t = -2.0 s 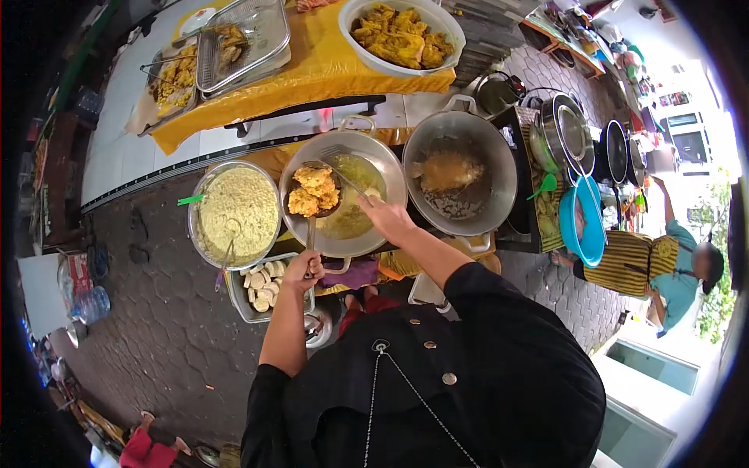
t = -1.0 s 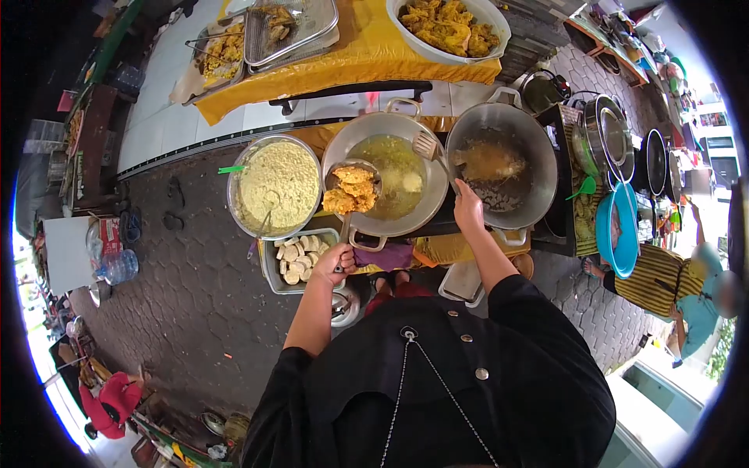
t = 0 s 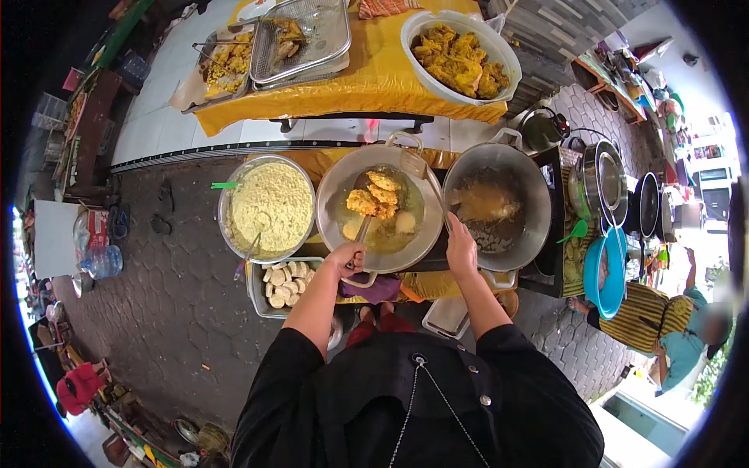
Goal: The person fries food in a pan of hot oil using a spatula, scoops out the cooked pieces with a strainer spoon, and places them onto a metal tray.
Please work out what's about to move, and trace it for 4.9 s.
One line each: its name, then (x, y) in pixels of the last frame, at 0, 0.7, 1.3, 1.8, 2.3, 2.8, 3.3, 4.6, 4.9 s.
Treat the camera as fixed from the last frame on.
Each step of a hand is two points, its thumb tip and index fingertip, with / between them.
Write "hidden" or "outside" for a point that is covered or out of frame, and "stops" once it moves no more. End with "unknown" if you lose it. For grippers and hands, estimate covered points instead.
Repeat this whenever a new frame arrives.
perforated metal strainer spoon: (370, 214) (355, 232) (359, 245) (361, 246) (364, 237) (359, 232) (350, 236) (385, 209) (384, 212)
slotted metal spatula: (432, 185) (443, 215) (442, 224) (425, 230) (444, 211) (432, 232) (442, 213) (465, 202) (440, 243)
bunch of golden corn fritters: (373, 197) (359, 212) (364, 229) (367, 229) (370, 219) (362, 212) (351, 219) (390, 188) (390, 187)
left hand: (366, 248)/(358, 251) (350, 278)/(343, 286) (352, 284)/(345, 291) (355, 282)/(348, 286) (354, 280)/(345, 286) (356, 273)/(350, 280) (352, 268)/(346, 275) (377, 250)/(369, 259) (371, 264)/(367, 271)
right hand: (455, 234)/(453, 214) (460, 255)/(461, 238) (451, 265)/(453, 246) (447, 261)/(447, 246) (462, 261)/(462, 243) (454, 278)/(448, 256) (455, 253)/(457, 237) (477, 253)/(480, 236) (460, 280)/(456, 261)

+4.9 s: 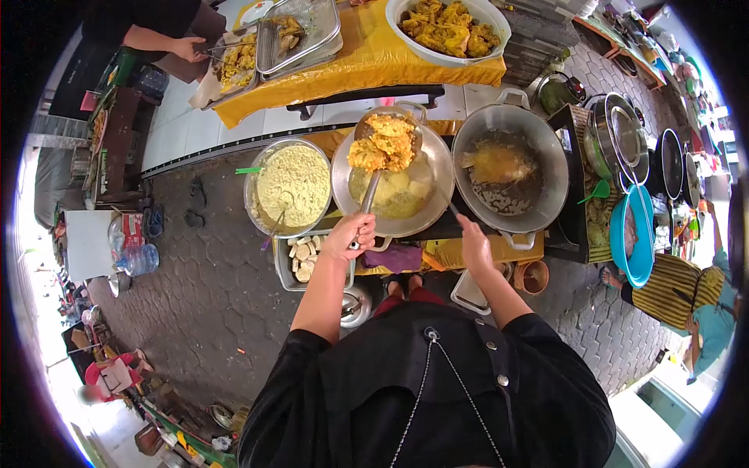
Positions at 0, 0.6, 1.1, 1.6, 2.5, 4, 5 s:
perforated metal strainer spoon: (379, 166) (358, 169) (357, 173) (360, 182) (372, 182) (404, 157) (398, 154)
slotted metal spatula: (445, 199) (396, 218) (404, 227) (420, 239) (514, 236) (469, 221) (469, 221)
bunch of golden corn fritters: (383, 143) (363, 143) (360, 149) (362, 160) (377, 165) (408, 144) (402, 141)
round battered slice: (366, 192) (364, 189) hidden hidden hidden (393, 154) (393, 154)
left hand: (371, 216)/(367, 222) (351, 229)/(345, 239) (351, 234)/(346, 242) (351, 237)/(344, 246) (352, 237)/(340, 249) (369, 219)/(377, 222) (364, 217)/(372, 217)
right hand: (468, 236)/(463, 216) (417, 246)/(411, 227) (432, 263)/(427, 244) (445, 274)/(441, 256) (509, 285)/(517, 262) (494, 236)/(493, 236) (520, 239)/(514, 231)

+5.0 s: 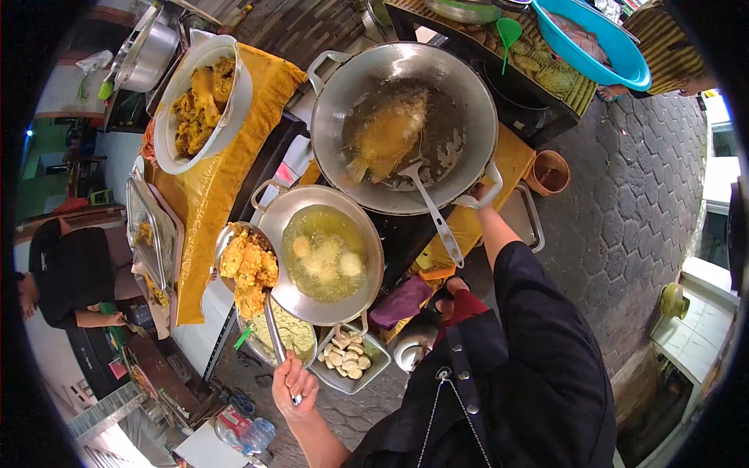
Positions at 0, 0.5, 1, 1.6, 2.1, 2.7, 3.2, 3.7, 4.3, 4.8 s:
perforated metal strainer spoon: (258, 281) (240, 293) (214, 342) (212, 349) (208, 353) (202, 345) (179, 345) (182, 337) (174, 340) (171, 338)
slotted metal spatula: (429, 207) (430, 203) (454, 185) (402, 123) (407, 118) (401, 116) (396, 126) (415, 113) (410, 121) (402, 128)
bunch of golden corn fritters: (248, 268) (227, 285) (195, 338) (189, 352) (182, 355) (175, 344) (155, 342) (158, 334) (153, 337) (151, 336)
left hand: (285, 362)/(290, 357) (277, 372)/(282, 371) (270, 402)/(271, 416) (272, 409)/(275, 414) (271, 413)/(274, 416) (267, 407)/(270, 410) (248, 411)/(251, 415) (246, 404)/(249, 404) (237, 405)/(240, 409) (232, 404)/(235, 407)
right hand: (492, 171)/(478, 170) (457, 230)/(450, 237) (488, 228)/(496, 216) (419, 141)/(419, 125) (431, 135)/(427, 119) (421, 135)/(417, 115) (422, 143)/(416, 123) (426, 132)/(428, 115) (420, 145)/(421, 126) (410, 151)/(409, 132)

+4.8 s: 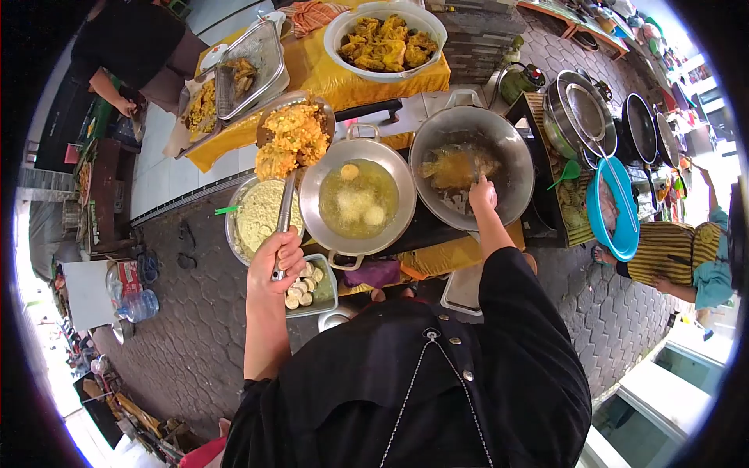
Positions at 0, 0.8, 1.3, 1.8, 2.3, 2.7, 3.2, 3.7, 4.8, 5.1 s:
perforated metal strainer spoon: (293, 154) (302, 197) (275, 166) (261, 195) (303, 207) (185, 134) (178, 124) (173, 114) (294, 205) (286, 219)
slotted metal spatula: (479, 171) (480, 204) (483, 203) (485, 187) (481, 194) (481, 195) (479, 209) (463, 211) (405, 200) (397, 201)
bunch of golden corn fritters: (293, 138) (299, 183) (268, 152) (251, 183) (297, 196) (186, 124) (182, 120) (198, 112) stops
left hand: (290, 235)/(289, 239) (306, 248)/(300, 257) (289, 236)/(290, 242) (272, 263)/(275, 264) (303, 249)/(295, 258) (192, 189)/(186, 204) (199, 141)/(198, 143) (202, 141)/(197, 144) (313, 281)/(308, 292) (317, 305)/(315, 307)
right hand: (477, 186)/(484, 177) (480, 236)/(490, 228) (483, 231)/(487, 227) (488, 214)/(485, 210) (479, 224)/(491, 218) (480, 224)/(492, 218) (479, 243)/(492, 234) (466, 249)/(477, 241) (425, 228)/(424, 226) (420, 240)/(422, 236)

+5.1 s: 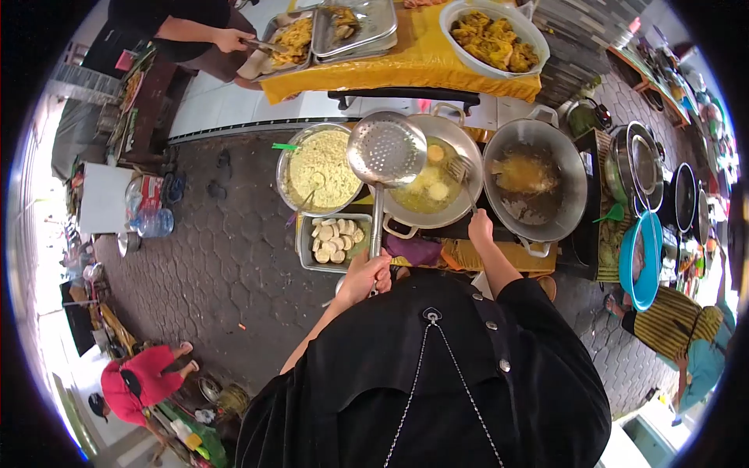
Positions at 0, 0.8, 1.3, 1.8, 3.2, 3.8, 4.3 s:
perforated metal strainer spoon: (385, 164) (381, 157) (377, 156) (377, 155) hidden (373, 155) (372, 146)
slotted metal spatula: (466, 187) (448, 186) (437, 197) (445, 196) (460, 183) (443, 176) (433, 177)
round battered slice: (438, 191) (438, 191) (438, 191) (447, 187) (440, 176) stops
right hand: (476, 231)/(478, 227) (465, 224)/(468, 218) (459, 235)/(459, 223) (459, 235)/(461, 232) (468, 211)/(469, 202) (458, 213)/(461, 204) (456, 218)/(453, 205)

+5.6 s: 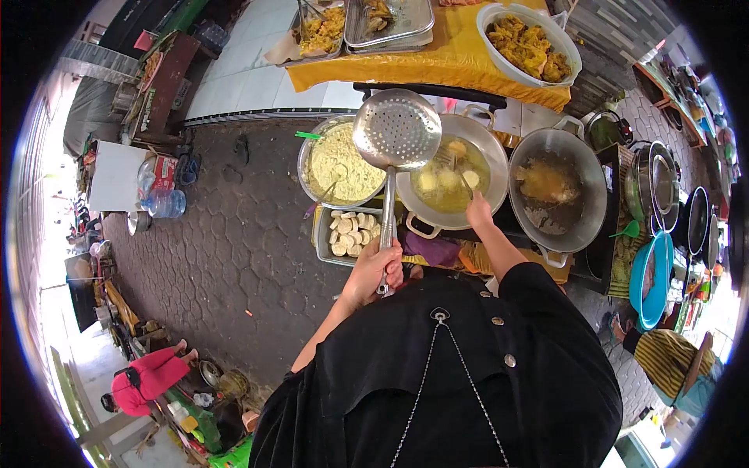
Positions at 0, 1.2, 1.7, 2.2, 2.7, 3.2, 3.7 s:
perforated metal strainer spoon: (396, 146) (409, 143) (422, 162) (393, 30) (394, 21) stops
slotted metal spatula: (460, 175) (454, 185) (496, 198) (506, 202) (492, 199) (496, 176) (485, 194)
left hand: (398, 250)/(397, 250) (395, 241)/(394, 240) (401, 242)/(397, 242) (386, 79)/(391, 83) (375, 33)/(401, 48) (186, 118)/(256, 152) (275, 444)/(242, 460)
right hand: (471, 203)/(474, 195) (466, 227)/(469, 218) (491, 237)/(495, 230) (504, 239)/(509, 232) (493, 226)/(492, 221) (496, 214)/(499, 208) (488, 248)/(493, 234)

